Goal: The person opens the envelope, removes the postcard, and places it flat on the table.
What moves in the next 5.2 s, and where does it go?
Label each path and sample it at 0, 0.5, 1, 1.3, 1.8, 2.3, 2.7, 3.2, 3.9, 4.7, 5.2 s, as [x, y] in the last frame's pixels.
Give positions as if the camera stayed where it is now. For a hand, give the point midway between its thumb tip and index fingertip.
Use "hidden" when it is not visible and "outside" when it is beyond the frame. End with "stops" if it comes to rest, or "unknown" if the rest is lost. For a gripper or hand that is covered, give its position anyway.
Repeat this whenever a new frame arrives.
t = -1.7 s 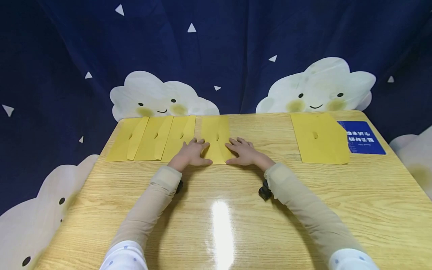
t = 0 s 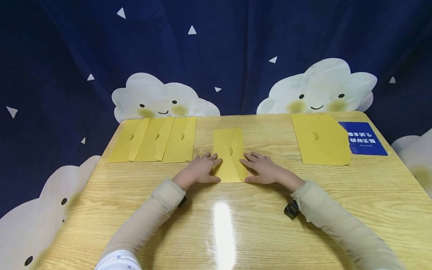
yellow envelope: [229, 154] [232, 159] [235, 163] [236, 165] [239, 170] [242, 175] stops
left hand: [224, 170] [226, 175] [228, 179] [230, 182] [232, 188] unknown

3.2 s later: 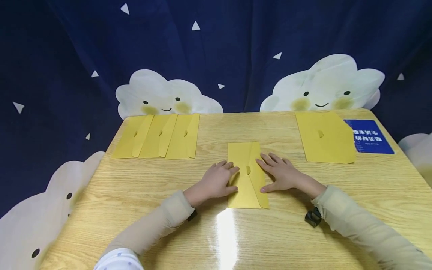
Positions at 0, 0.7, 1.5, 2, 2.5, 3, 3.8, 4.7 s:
left hand: [240, 178] [251, 169] stops

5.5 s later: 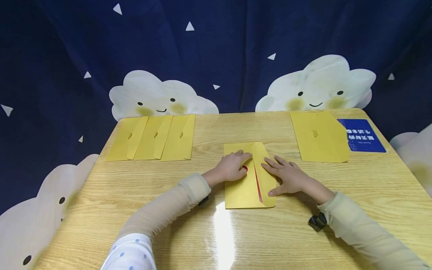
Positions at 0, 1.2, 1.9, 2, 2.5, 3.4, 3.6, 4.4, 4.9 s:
red postcard with white text: [246, 171] [246, 171] [246, 171] [246, 171] [256, 179] [260, 178] [261, 178] stops
left hand: [250, 162] [258, 167] stops

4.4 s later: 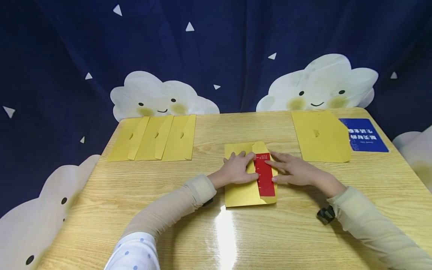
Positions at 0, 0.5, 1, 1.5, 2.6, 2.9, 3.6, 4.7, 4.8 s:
red postcard with white text: [262, 175] [262, 176] [264, 177] [268, 177] [279, 179] [283, 180] [289, 182] stops
right hand: [270, 171] [265, 173] [268, 174] [272, 175] [285, 179] [289, 179] [294, 182] [293, 176] [292, 176]

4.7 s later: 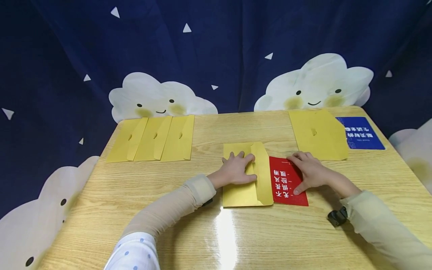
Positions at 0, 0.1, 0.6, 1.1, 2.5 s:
yellow envelope: [244, 174] [244, 174] [243, 174] [244, 174] [254, 184]
red postcard with white text: [288, 180] [287, 180] [288, 179] [291, 174] [325, 181]
right hand: [291, 174] [290, 175] [291, 171] [296, 160] [330, 165]

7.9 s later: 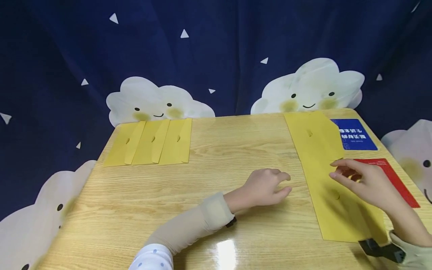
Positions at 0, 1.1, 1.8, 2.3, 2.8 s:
left hand: [291, 184] [230, 177] [194, 157] [177, 151] [170, 146]
right hand: [331, 172] [269, 171] [235, 160] [216, 155] [204, 149]

